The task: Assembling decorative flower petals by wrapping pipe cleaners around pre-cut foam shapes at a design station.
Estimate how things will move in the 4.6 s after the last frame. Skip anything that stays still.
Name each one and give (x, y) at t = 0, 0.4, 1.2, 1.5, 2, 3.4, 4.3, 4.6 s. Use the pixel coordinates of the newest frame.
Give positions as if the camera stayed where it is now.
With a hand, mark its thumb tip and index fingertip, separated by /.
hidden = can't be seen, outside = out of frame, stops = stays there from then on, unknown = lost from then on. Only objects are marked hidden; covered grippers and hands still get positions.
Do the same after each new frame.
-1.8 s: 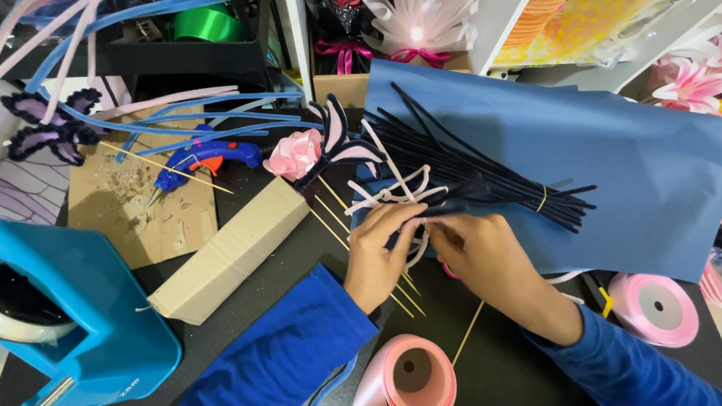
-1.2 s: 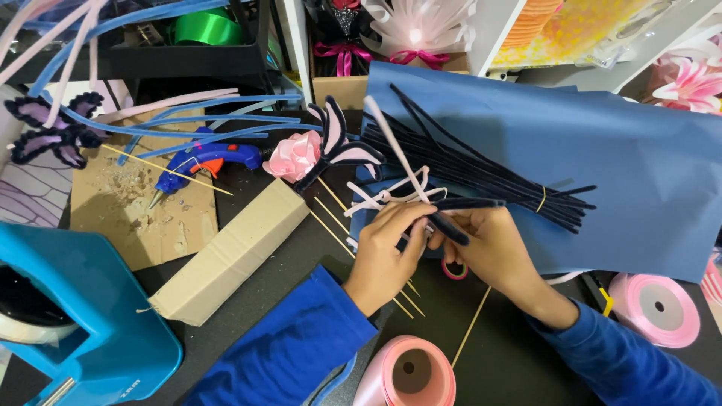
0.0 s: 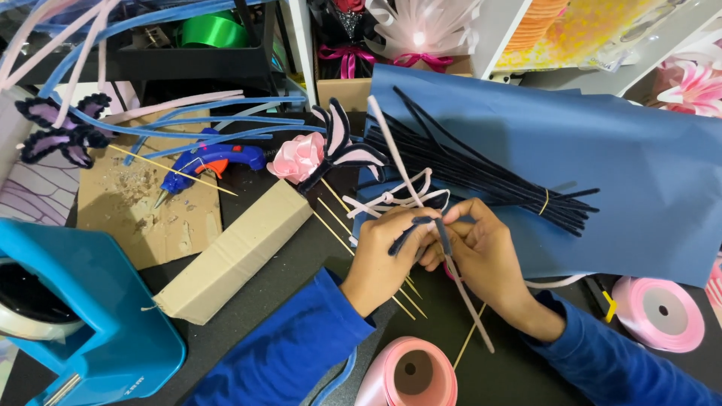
black and pink pipe cleaner petal: (433, 226) (425, 221) (434, 233) (427, 229) (427, 228) (408, 214) (406, 219) (405, 219)
left hand: (428, 221)/(440, 215) (422, 217)/(434, 208) (433, 236)/(449, 229) (424, 220)/(438, 219) (422, 223)/(436, 219) (417, 213)/(418, 217) (427, 222)/(424, 222) (429, 222)/(426, 225)
right hand: (436, 226)/(443, 219) (429, 235)/(433, 218) (449, 221)/(425, 199) (436, 243)/(435, 186) (434, 237)/(424, 204) (442, 242)/(430, 207) (433, 238)/(430, 234) (439, 236)/(434, 234)

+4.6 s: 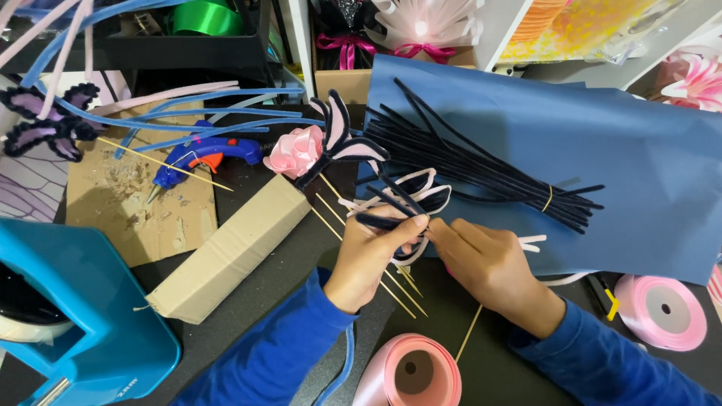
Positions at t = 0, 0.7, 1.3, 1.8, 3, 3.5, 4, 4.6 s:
black and pink pipe cleaner petal: (406, 215) (408, 217) (408, 220) (410, 214) (434, 196) (415, 205) (435, 213) (446, 219)
left hand: (431, 219)/(427, 221) (414, 204)/(420, 195) (383, 191)/(408, 196) (357, 186)/(378, 178) (344, 175)/(354, 174) (426, 226)/(437, 234) (440, 231)/(447, 232) (450, 243)/(454, 247)
right hand: (441, 233)/(436, 231) (440, 235)/(439, 234) (434, 234)/(440, 239) (443, 228)/(448, 237) (466, 219)/(465, 222) (436, 242)/(435, 224) (450, 223)/(439, 207) (444, 231)/(433, 221)

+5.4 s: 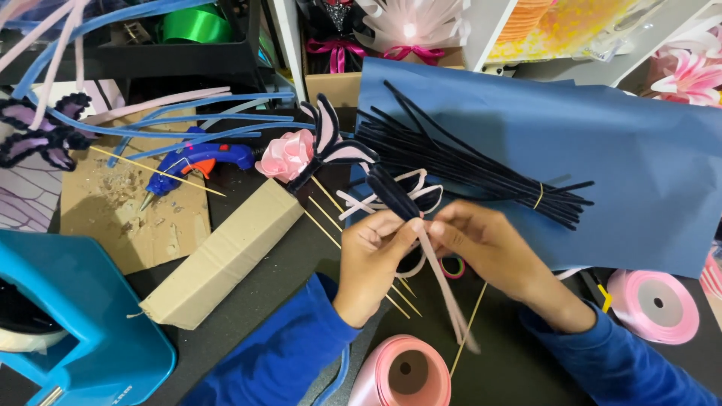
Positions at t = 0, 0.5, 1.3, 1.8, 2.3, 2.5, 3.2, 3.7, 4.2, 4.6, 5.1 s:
black and pink pipe cleaner petal: (404, 206) (406, 206) (407, 217) (404, 220) (398, 226) (400, 228) (399, 222) (398, 215) (398, 217) (400, 217) (404, 220)
left hand: (421, 222)/(424, 215) (424, 226)/(424, 225) (425, 231)/(424, 234) (426, 232)/(428, 227) (421, 230)/(416, 215) (423, 231)/(417, 215) (423, 225)/(421, 219) (418, 224)/(417, 227) (421, 226)/(422, 233) (424, 224)/(424, 222) (425, 223)/(426, 222)
right hand: (431, 225)/(427, 230) (428, 236)/(424, 249) (433, 243)/(433, 241) (445, 240)/(436, 230) (434, 228)/(424, 235) (435, 231)/(424, 232) (424, 235)/(423, 225) (440, 232)/(430, 233) (432, 231)/(429, 238) (434, 225)/(427, 223) (429, 233)/(439, 205)

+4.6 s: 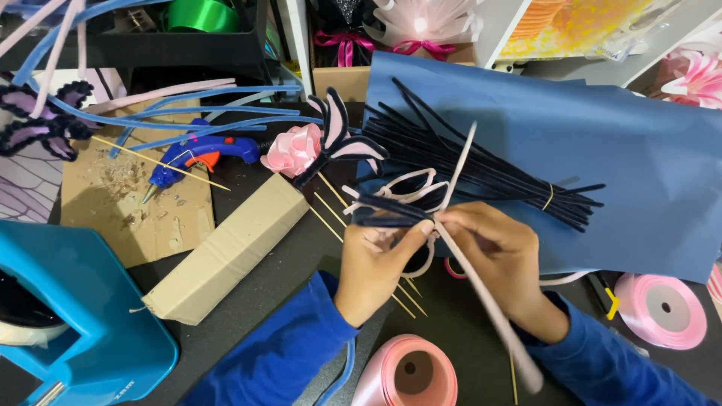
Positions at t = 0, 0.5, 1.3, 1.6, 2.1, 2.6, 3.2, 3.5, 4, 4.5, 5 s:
black and pink pipe cleaner petal: (408, 215) (411, 218) (411, 212) (412, 208) (406, 204) (409, 203) (409, 206) stops
right hand: (442, 225)/(435, 222) (436, 232)/(448, 204) (441, 232)/(433, 222) (435, 237)/(429, 216) (430, 234)/(429, 210) (432, 228)/(433, 204) (429, 233)/(431, 222) (428, 234)/(431, 225) (429, 230)/(429, 216) (427, 225)/(434, 213) (432, 216)/(436, 202)

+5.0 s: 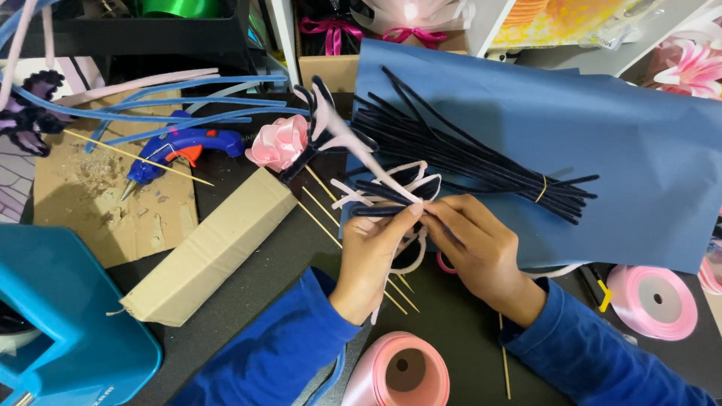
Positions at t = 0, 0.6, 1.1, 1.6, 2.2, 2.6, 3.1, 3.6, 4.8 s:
black and pink pipe cleaner petal: (395, 200) (399, 203) (410, 203) (460, 161) (400, 202) (419, 211) (435, 212) (444, 219) (441, 216)
left hand: (427, 203)/(426, 206) (423, 200)/(429, 218) (421, 201)/(421, 193) (363, 202)/(339, 197) (419, 215)/(427, 220) (435, 239)/(439, 247) (438, 238)/(435, 267) (440, 245)/(429, 275) (433, 245)/(433, 245)
right hand: (425, 210)/(428, 196) (431, 211)/(431, 196) (448, 206)/(447, 194) (492, 184)/(497, 169) (431, 224)/(430, 209) (434, 221)/(430, 209) (435, 229)/(426, 220) (435, 234)/(427, 225) (438, 210)/(440, 194)

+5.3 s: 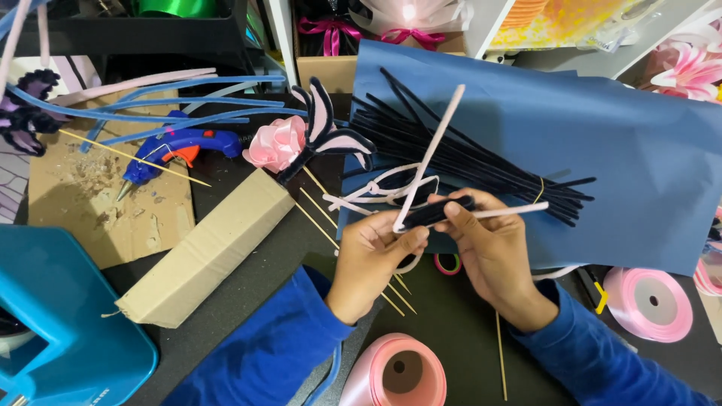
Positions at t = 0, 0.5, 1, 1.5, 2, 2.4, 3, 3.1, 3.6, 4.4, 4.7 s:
black and pink pipe cleaner petal: (434, 212) (412, 214) (430, 240) (420, 252) (413, 267) (404, 281) (407, 260) (412, 254) (408, 241) (426, 217) (421, 214)
left hand: (427, 230)/(424, 217) (387, 206)/(395, 200) (427, 228)/(435, 226) (429, 229)/(432, 226) (427, 247)/(431, 247) (424, 260)/(426, 263) (421, 244)/(423, 244) (422, 237)/(425, 236) (410, 213)/(410, 207) (424, 226)/(429, 213) (423, 228)/(422, 213)
right hand: (447, 205)/(448, 198) (438, 225)/(439, 209) (434, 224)/(429, 217) (434, 221)/(433, 215) (437, 229)/(434, 230) (441, 245)/(426, 247) (430, 234)/(423, 227) (433, 232)/(430, 226) (423, 243)/(419, 231) (431, 227)/(428, 216) (433, 232)/(440, 223)

